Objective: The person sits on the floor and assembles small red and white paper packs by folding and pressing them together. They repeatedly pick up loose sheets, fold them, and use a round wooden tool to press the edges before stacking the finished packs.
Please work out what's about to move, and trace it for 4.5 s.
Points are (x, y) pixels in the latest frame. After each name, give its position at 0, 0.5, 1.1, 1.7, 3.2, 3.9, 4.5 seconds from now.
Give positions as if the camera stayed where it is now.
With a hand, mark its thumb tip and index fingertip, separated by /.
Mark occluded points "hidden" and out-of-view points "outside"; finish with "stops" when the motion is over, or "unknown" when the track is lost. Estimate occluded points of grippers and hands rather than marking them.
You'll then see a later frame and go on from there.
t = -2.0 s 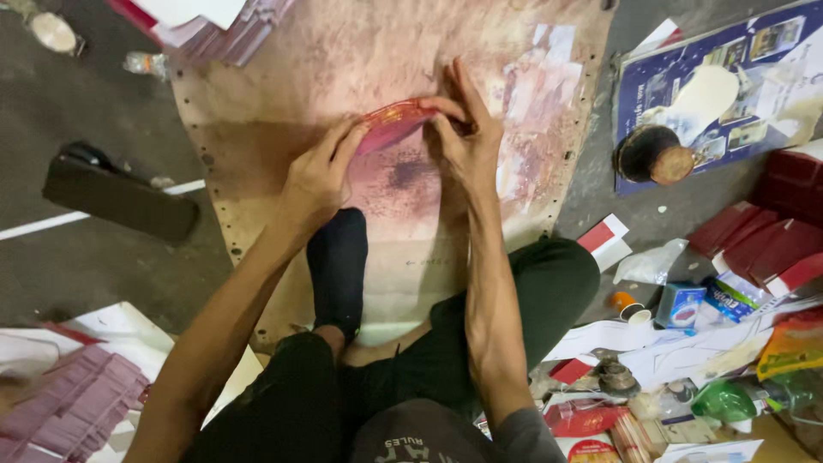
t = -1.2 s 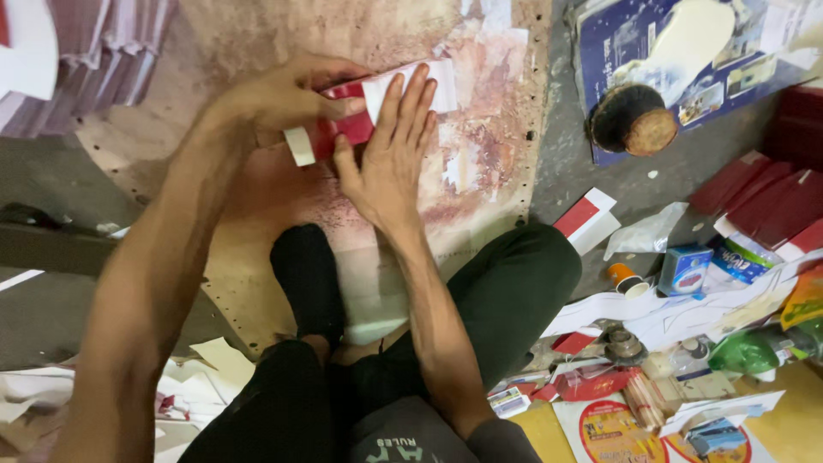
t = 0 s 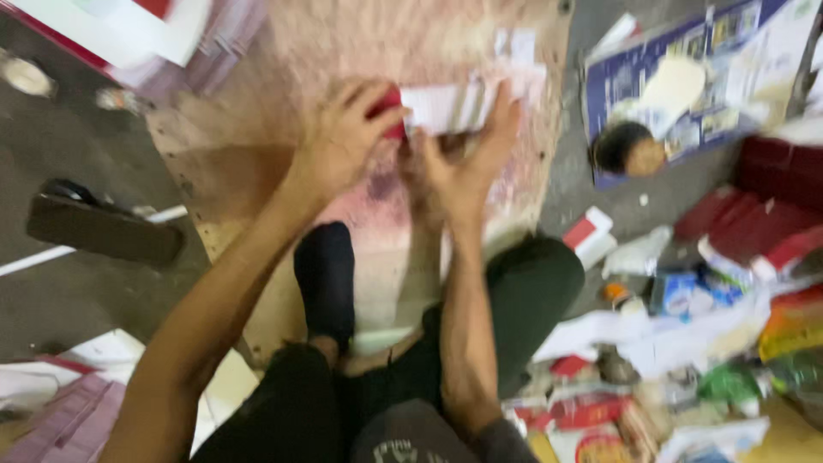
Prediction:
round wooden tool with dark base: (629, 149) (682, 164) (601, 134) (420, 126) (468, 99) (435, 127) (526, 104)
left hand: (392, 145)/(408, 109) (383, 139)/(390, 104) (399, 141)/(396, 85) (394, 135)/(381, 58) (404, 136)/(385, 70) (400, 139)/(400, 85) (391, 143)/(427, 118)
right hand: (434, 131)/(514, 86) (705, 121)/(713, 120) (603, 102)/(631, 87) (409, 128)/(443, 88) (447, 115)/(481, 85) (427, 133)/(457, 103) (504, 110)/(547, 89)

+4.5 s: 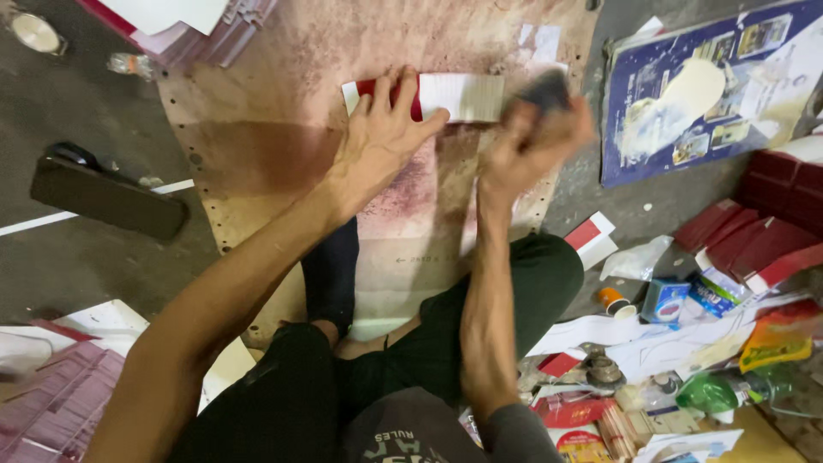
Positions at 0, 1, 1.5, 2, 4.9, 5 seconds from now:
round wooden tool with dark base: (543, 103) (523, 95) (585, 77) stops
narrow bunch of red and white paper blanks: (426, 98) (427, 93) (432, 95) (545, 94) hidden hidden
thick stack of red and white paper blanks: hidden hidden hidden outside outside (499, 27)
left hand: (400, 131)/(438, 108) (416, 124)/(405, 93) (396, 127)/(409, 79) (357, 115)/(331, 68) unknown
right hand: (517, 107)/(562, 90) (497, 85)/(542, 69) (412, 123)/(503, 54) (551, 110)/(561, 103) outside (490, 54)/outside

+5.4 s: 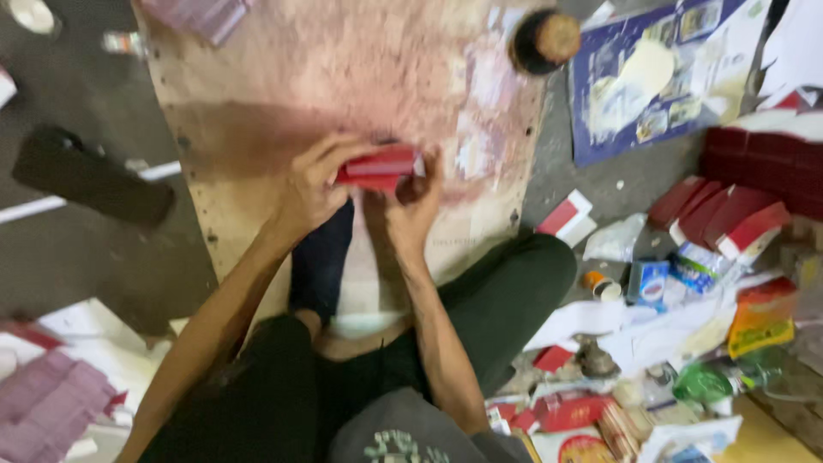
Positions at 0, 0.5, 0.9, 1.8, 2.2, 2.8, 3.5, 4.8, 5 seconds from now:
thick stack of red and white paper blanks: (378, 167) (372, 164) (364, 172) (365, 173) (366, 196) (367, 183) (375, 187) (405, 173) (405, 166)
left hand: (347, 180)/(363, 144) (365, 174)/(366, 142) (360, 178)/(363, 155) (353, 181)/(350, 162) (370, 213)/(372, 197) (367, 196)/(351, 179) (359, 200)/(356, 176) (396, 197)/(385, 153) (385, 183)/(352, 134)
right hand: (378, 169)/(427, 142) (366, 166)/(411, 123) (365, 153)/(407, 99) (361, 193)/(377, 173) (391, 204)/(389, 197) (386, 192)/(389, 192) (382, 195)/(389, 194) (405, 186)/(438, 168) (408, 179)/(457, 156)

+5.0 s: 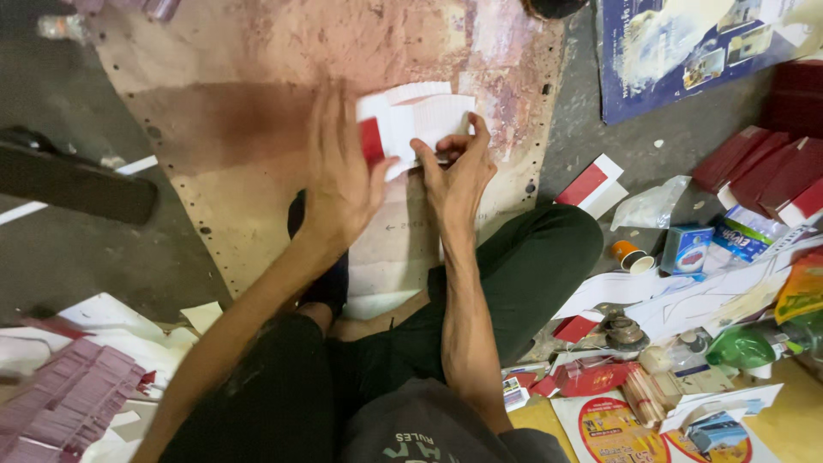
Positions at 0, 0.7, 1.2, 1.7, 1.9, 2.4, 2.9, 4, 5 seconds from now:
round wooden tool with dark base: (556, 6) (556, 6) outside (671, 83) (627, 85) (455, 144) (437, 139) (427, 163) (470, 108)
left hand: (388, 151)/(349, 99) (379, 179)/(405, 156) (383, 174)/(394, 152) (394, 162)/(392, 150) (398, 168)/(400, 149) (402, 161)/(389, 85) (406, 169)/(389, 91) (396, 167)/(392, 95) (374, 173)/(418, 140)
right hand: (414, 145)/(467, 115) (418, 131)/(468, 86) (517, 13)/outside (634, 51)/(683, 28) (627, 58)/(667, 45) (455, 152)/(494, 113) (437, 141)/(465, 112) (411, 158)/(439, 123) (455, 131)/(484, 98)

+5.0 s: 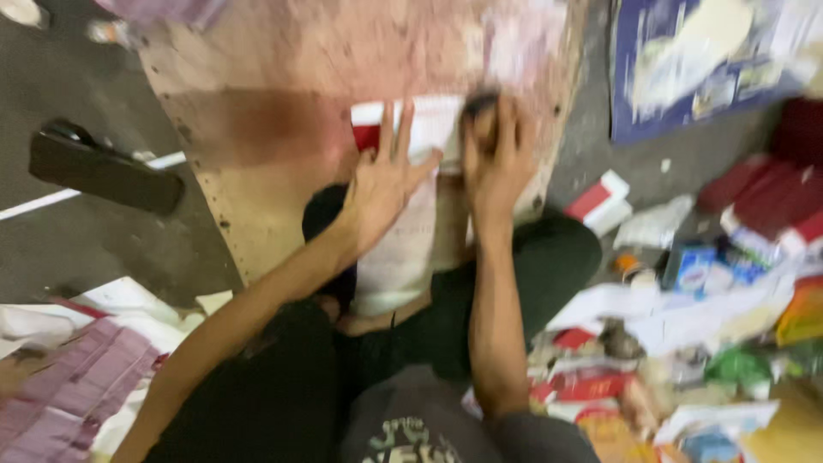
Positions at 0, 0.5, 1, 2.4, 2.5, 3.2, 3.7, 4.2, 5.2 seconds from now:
round wooden tool with dark base: (484, 121) (505, 184) (480, 120) (621, 96) stops
thick stack of red and white paper blanks: (419, 132) (421, 131) (426, 131) (420, 131) (424, 130) (413, 132) (362, 174) (380, 181) (356, 175)
left hand: (388, 174)/(432, 145) (399, 166)/(436, 145) (412, 179)/(424, 119) (399, 146)/(427, 88) (397, 141)/(427, 87) (387, 139)/(407, 103) (332, 193)/(329, 149) (349, 216)/(353, 167) (325, 183)/(314, 155)
right hand: (468, 139)/(498, 109) (492, 173)/(516, 149) (463, 121)/(507, 98) (464, 172)/(468, 123) (413, 197)/(439, 146) (396, 210)/(421, 189) (384, 198)/(386, 182) (374, 185)/(380, 176) (410, 177)/(420, 169)

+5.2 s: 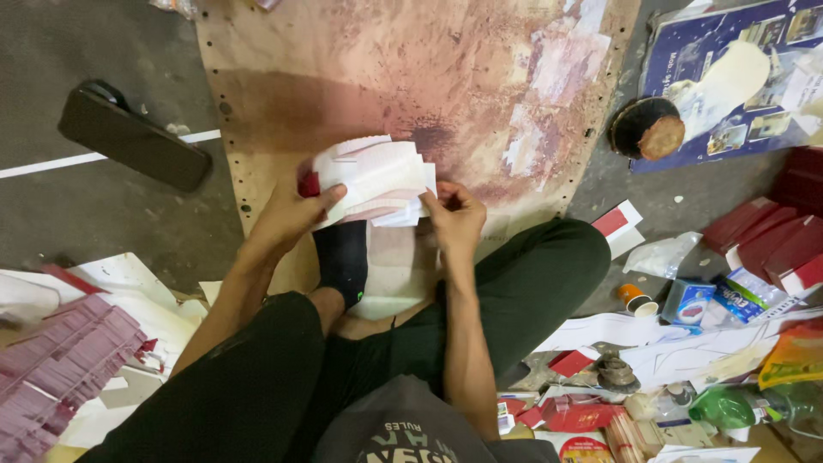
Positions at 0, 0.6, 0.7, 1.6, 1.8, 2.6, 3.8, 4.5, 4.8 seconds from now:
thick stack of red and white paper blanks: (370, 180) (385, 187) (378, 168) (381, 183) (378, 189) (358, 151) (360, 159) (354, 151) (382, 183)
left hand: (340, 183)/(333, 155) (360, 200)/(355, 160) (357, 192)/(348, 152) (361, 198)/(356, 166) (357, 197)/(351, 167) (365, 213)/(358, 185) (353, 191)/(346, 179) (349, 180)/(341, 167) (360, 194)/(348, 175)
right hand: (423, 188)/(432, 182) (420, 192)/(419, 179) (416, 192)/(417, 174) (413, 206)/(410, 189) (419, 204)/(418, 186) (405, 186)/(411, 167) (400, 191)/(399, 175) (400, 205)/(402, 192) (399, 186)/(399, 172)

